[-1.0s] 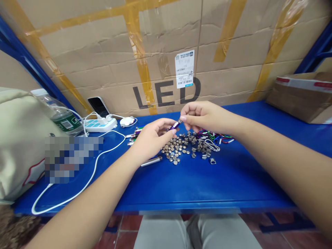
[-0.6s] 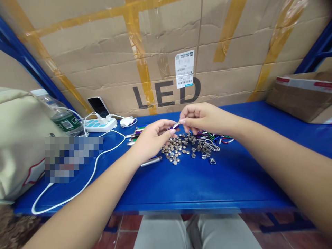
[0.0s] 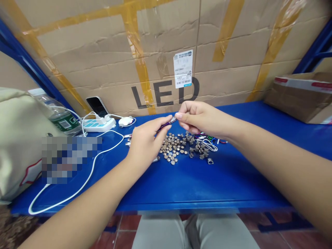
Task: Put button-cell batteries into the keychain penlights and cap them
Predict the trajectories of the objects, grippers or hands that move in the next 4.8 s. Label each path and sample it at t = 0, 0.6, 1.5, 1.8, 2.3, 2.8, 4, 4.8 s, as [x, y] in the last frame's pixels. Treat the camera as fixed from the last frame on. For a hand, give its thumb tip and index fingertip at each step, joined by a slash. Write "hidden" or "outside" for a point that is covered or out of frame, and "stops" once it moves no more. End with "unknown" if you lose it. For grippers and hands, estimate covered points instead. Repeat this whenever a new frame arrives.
left hand: [169, 126]/[174, 118] [169, 125]/[172, 119] [170, 128]/[173, 121] [167, 129]/[175, 124] [172, 128]/[174, 122] [169, 127]/[177, 122] stops
right hand: [171, 115]/[182, 119] [171, 114]/[182, 122] [173, 118]/[179, 126] [172, 120]/[177, 128] [173, 121]/[183, 130] [175, 118]/[187, 128] stops

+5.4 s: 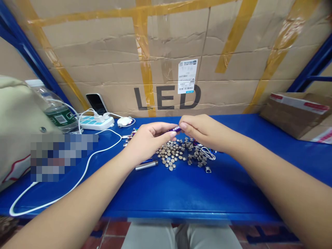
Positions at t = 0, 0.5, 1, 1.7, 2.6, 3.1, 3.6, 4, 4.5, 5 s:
purple penlight: [174, 129] [170, 129] [166, 129] [168, 130] [171, 132] [164, 126] [160, 129] [158, 129] [159, 129] [167, 132]
silver end cap with ring: [179, 128] [175, 125] [174, 127] [173, 128] [179, 131] [170, 123] [169, 124] [167, 123] [167, 123] [173, 128]
purple carabiner clip: hidden hidden hidden hidden [199, 137] [183, 126] hidden hidden hidden [178, 121]
left hand: [177, 133]/[179, 126] [171, 131]/[178, 126] [174, 131]/[175, 122] [168, 125]/[165, 141] [171, 127]/[170, 138] [167, 120]/[167, 134] [170, 130]/[168, 134] [168, 129]/[166, 132] [170, 128]/[166, 134] [169, 125]/[171, 138]
right hand: [178, 124]/[186, 134] [174, 118]/[182, 135] [173, 121]/[179, 136] [171, 120]/[180, 137] [204, 140]/[202, 140] [183, 128]/[186, 129] [174, 135]/[176, 132] [172, 137]/[175, 132] [172, 134]/[177, 131] [180, 126]/[182, 124]

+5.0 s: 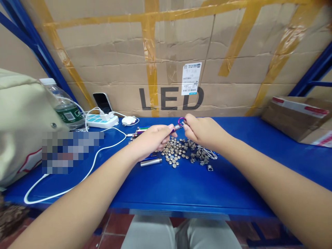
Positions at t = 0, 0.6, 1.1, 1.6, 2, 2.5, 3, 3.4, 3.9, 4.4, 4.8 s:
purple penlight: [172, 130] [169, 126] [156, 123] [158, 119] [172, 123] stops
silver end cap with ring: [177, 127] [173, 121] [161, 122] [164, 123] [167, 123] [167, 123] [167, 123] [167, 123] hidden hidden hidden
purple carabiner clip: [182, 121] [180, 119] [166, 125] [162, 125] [165, 126] [165, 126] [165, 126] hidden hidden hidden hidden
black penlight: hidden hidden hidden hidden hidden [143, 133] [146, 133] [157, 129] [168, 133] stops
left hand: [174, 124]/[176, 137] [169, 118]/[171, 131] [160, 124]/[160, 124] [156, 121]/[159, 118] [139, 128]/[141, 129] [146, 135]/[145, 135] [147, 134]/[145, 135] [160, 130]/[158, 129] [171, 137]/[174, 131] [173, 139]/[176, 135] [172, 138]/[176, 134]
right hand: [184, 125]/[185, 124] [181, 125]/[184, 126] [186, 123]/[186, 126] [187, 126]/[186, 127] [191, 125]/[191, 126] [190, 145]/[187, 144] [183, 147]/[180, 147] [183, 146]/[180, 149] [180, 136]/[179, 139] [174, 132]/[179, 133] [174, 130]/[181, 132]

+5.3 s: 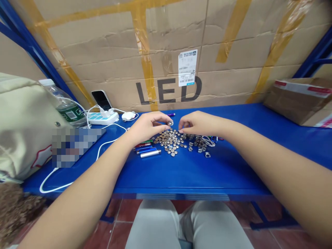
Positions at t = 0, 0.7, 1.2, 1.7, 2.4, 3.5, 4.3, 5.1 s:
left hand: [170, 128]/[172, 124] [166, 125]/[169, 122] [165, 124]/[168, 122] [165, 124]/[167, 121] [165, 126]/[168, 123] [166, 129]/[168, 125] [167, 131]/[169, 118] [166, 130]/[169, 121]
right hand: [182, 131]/[180, 132] [172, 127]/[169, 125] [172, 126]/[169, 124] [179, 135]/[176, 136] [178, 139]/[175, 140] [179, 130]/[177, 130] [173, 127]/[171, 122] [179, 140]/[175, 141]

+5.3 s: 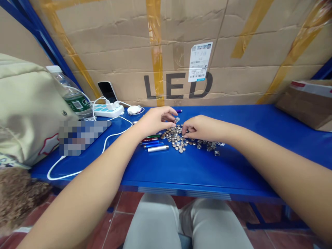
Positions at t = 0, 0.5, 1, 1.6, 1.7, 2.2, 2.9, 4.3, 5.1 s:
button-cell battery: hidden [182, 124] [180, 122] [184, 116] [182, 119] hidden hidden hidden hidden
right hand: [187, 136]/[184, 137] [185, 124]/[184, 126] [182, 122]/[181, 124] [186, 117]/[186, 118] [185, 119]/[185, 120] [184, 119]/[185, 117] [188, 124]/[183, 122] [183, 121]/[186, 119] [194, 130]/[194, 131]

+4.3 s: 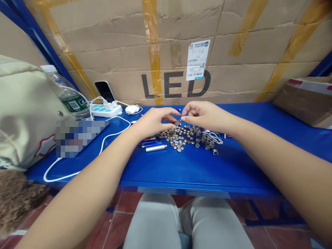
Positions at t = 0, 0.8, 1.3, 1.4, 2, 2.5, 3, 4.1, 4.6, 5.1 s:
black penlight: [174, 123] [175, 124] [174, 120] [174, 120] [178, 114] [174, 116] [178, 113] [173, 114] stops
silver end cap with ring: hidden [187, 126] [182, 117] [183, 117] [184, 113] [181, 114] [182, 111] stops
left hand: [176, 128]/[181, 116] [176, 129]/[181, 120] [180, 122]/[183, 120] [181, 123]/[184, 120] [178, 115]/[182, 113] [180, 117]/[182, 115] [178, 115]/[184, 111] [182, 113]/[185, 110] [180, 114]/[184, 111] [179, 115]/[181, 113]
right hand: [181, 120]/[184, 118] [193, 129]/[193, 130] [187, 120]/[189, 121] [187, 120]/[188, 121] [184, 115]/[187, 117] [183, 114]/[185, 117] [182, 110]/[185, 118] [189, 104]/[196, 118] [207, 128]/[209, 129] [204, 120]/[203, 121]

